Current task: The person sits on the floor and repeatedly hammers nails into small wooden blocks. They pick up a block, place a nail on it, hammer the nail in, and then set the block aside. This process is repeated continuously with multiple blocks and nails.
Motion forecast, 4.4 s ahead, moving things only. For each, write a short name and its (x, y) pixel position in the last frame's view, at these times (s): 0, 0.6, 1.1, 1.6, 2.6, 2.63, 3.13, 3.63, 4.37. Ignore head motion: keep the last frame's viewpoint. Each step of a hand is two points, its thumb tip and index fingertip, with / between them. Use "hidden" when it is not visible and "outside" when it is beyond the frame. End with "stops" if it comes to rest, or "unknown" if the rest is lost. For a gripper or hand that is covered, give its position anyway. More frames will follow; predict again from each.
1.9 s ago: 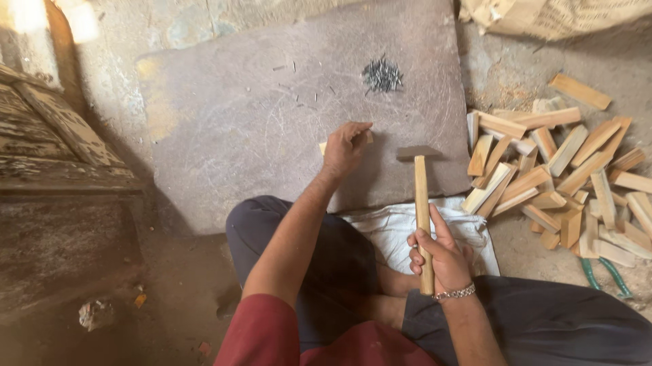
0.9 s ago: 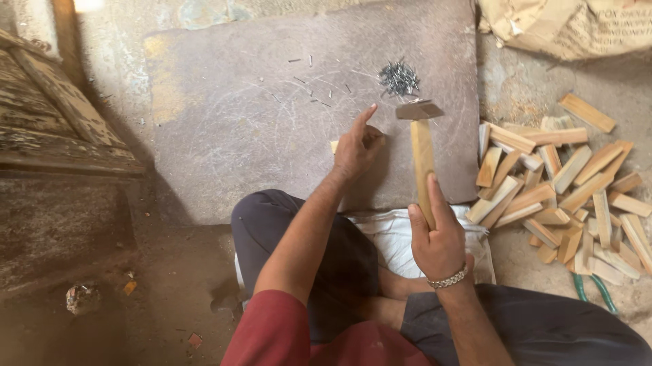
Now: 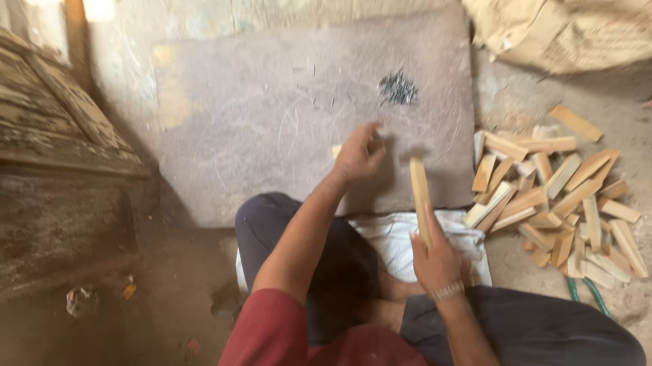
wooden-handled hammer: (421, 203) (433, 226) (434, 220) (439, 209) (429, 218) (429, 218) (426, 177) (433, 164) (438, 207)
pale yellow wooden block: (358, 148) (372, 149) (375, 147) (375, 147) (360, 151) (360, 151) (360, 152) (365, 152) (366, 147)
left hand: (378, 147)/(378, 124) (366, 151)/(356, 144) (382, 106)/(379, 109) (372, 108)/(369, 107) (379, 145)/(382, 141) (380, 145)/(382, 141) (382, 153)/(375, 125) (379, 151)/(368, 119) (367, 157)/(375, 147)
right hand: (413, 234)/(429, 203) (420, 248)/(440, 218) (421, 241)/(441, 212) (425, 233)/(445, 206) (415, 242)/(435, 212) (415, 242)/(436, 213) (413, 214)/(432, 186) (414, 196)/(436, 171) (427, 240)/(446, 218)

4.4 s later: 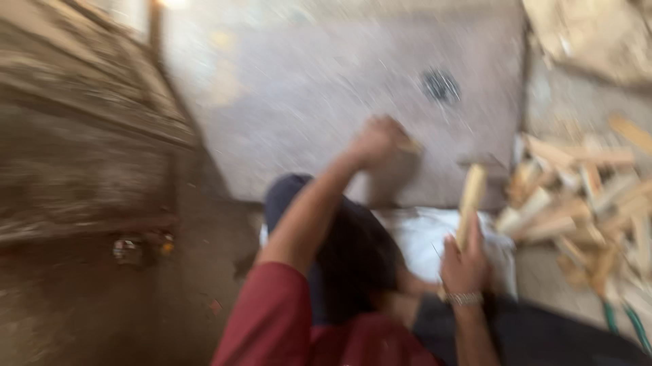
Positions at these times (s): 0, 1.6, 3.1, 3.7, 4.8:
wooden-handled hammer: (467, 213) (444, 277) (463, 232) (464, 225) (456, 230)
pale yellow wooden block: (399, 143) outside hidden hidden hidden
pinkish wooden block: (601, 157) hidden (420, 153) (408, 154) (394, 156)
left hand: (399, 153)/(408, 144) outside (420, 156)/(423, 150) (439, 100)/(429, 100) (413, 150)/(417, 145)

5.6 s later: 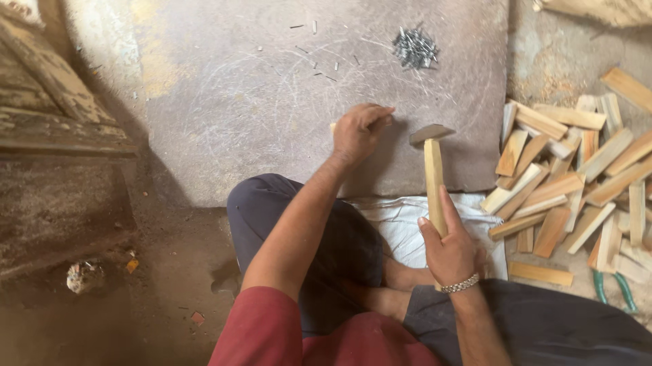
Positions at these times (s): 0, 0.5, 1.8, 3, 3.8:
wooden-handled hammer: (436, 195) (415, 151) (448, 204) (439, 220) (446, 190)
pinkish wooden block: (360, 125) (357, 124) (389, 123) (379, 122) (376, 119)
left hand: (388, 115)/(391, 107) (383, 119)/(369, 76) (392, 76)/(389, 77) (403, 117)/(409, 111) (408, 115)/(414, 104)
right hand: (422, 217)/(446, 183) (408, 188)/(423, 153) (431, 225)/(456, 194) (422, 242)/(445, 211) (430, 223)/(454, 194)

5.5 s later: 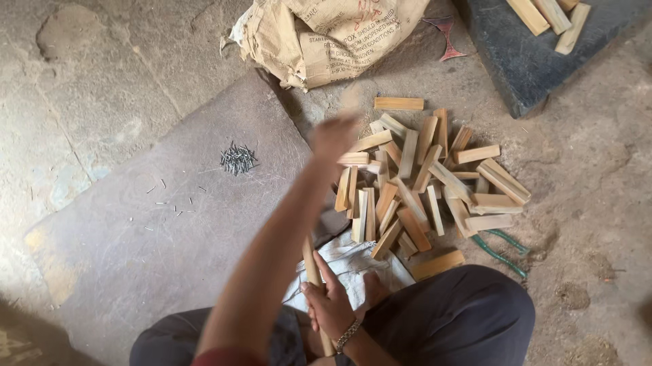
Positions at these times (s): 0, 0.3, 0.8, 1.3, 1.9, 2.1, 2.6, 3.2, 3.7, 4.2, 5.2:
wooden-handled hammer: (314, 280) (287, 234) (291, 255) (299, 263) (298, 266) (299, 265) (297, 261) (277, 247) (295, 270) (300, 266) (245, 241)
golden-brown wooden block: (398, 104) (398, 104) (391, 118) (314, 151) (240, 224) (240, 224) (240, 224) (240, 224) (230, 233) (232, 233) (225, 231)
small metal nail: hidden hidden hidden hidden hidden hidden hidden (193, 195) (228, 220) (234, 220) hidden
left hand: (361, 124)/(354, 120) (403, 125)/(396, 104) (383, 121)/(388, 104) (302, 152)/(314, 151) (217, 193)/(217, 192) (209, 163)/(209, 164) (219, 160)/(216, 162) (192, 200)/(192, 204) (232, 223)/(227, 215) (237, 218)/(237, 214) (240, 221)/(208, 202)
right hand: (304, 285)/(313, 257) (312, 282)/(319, 256) (312, 284)/(318, 259) (298, 286)/(307, 259) (292, 286)/(306, 251) (291, 286)/(307, 251) (288, 283)/(305, 249) (274, 273)/(276, 239) (287, 293)/(298, 254) (292, 289)/(304, 251) (255, 273)/(252, 241)

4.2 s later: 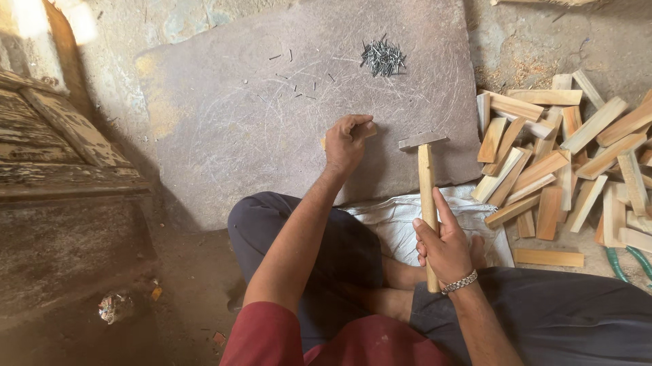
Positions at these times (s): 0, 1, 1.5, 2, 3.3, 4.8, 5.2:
wooden-handled hammer: (428, 203) (396, 153) (409, 183) (434, 207) (429, 194) (426, 200) (415, 158)
golden-brown wooden block: (348, 136) (347, 131) (344, 132) (349, 146) (370, 131) (350, 131) (351, 131)
left hand: (369, 123)/(369, 119) (371, 128)/(351, 93) (363, 132)/(360, 104) (344, 133)/(333, 120) (350, 65)/(354, 54) (377, 125)/(378, 119) (376, 129)/(361, 94)
right hand: (414, 223)/(435, 190) (394, 193)/(406, 158) (401, 217)/(413, 181) (419, 231)/(438, 196) (413, 217)/(435, 185) (410, 223)/(431, 188) (399, 199)/(416, 168)

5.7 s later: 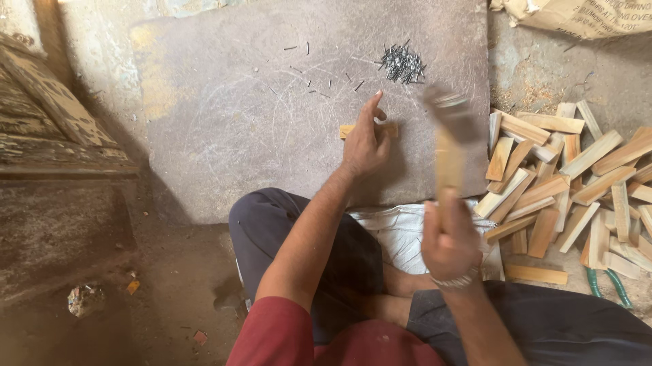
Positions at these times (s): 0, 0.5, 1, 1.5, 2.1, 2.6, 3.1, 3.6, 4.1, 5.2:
wooden-handled hammer: (448, 168) (428, 223) (433, 226) (437, 206) (434, 212) (435, 211) (437, 212) (435, 207) (433, 208) (440, 212)
golden-brown wooden block: (369, 131) (357, 132) outside hidden hidden hidden hidden hidden hidden hidden
light tan wooden block: (550, 122) (550, 122) (550, 122) (536, 110) (478, 110) (372, 139) (380, 128) (372, 132) (372, 132) (361, 129)
left hand: (381, 133)/(377, 92) (361, 138)/(361, 118) outside (538, 137)/(535, 96) (483, 114)/(485, 110) (368, 152)/(367, 133) (375, 142)/(377, 128) (356, 80)/(352, 81) (366, 149)/(369, 147) (383, 120)/(388, 112)
right hand: (423, 202)/(439, 174) (416, 240)/(434, 210) (430, 226)/(438, 201) (433, 226)/(441, 199) (425, 223)/(437, 200) (427, 226)/(446, 197) (427, 226)/(447, 198) (425, 223)/(444, 195) (416, 227)/(440, 197) (424, 233)/(447, 201)

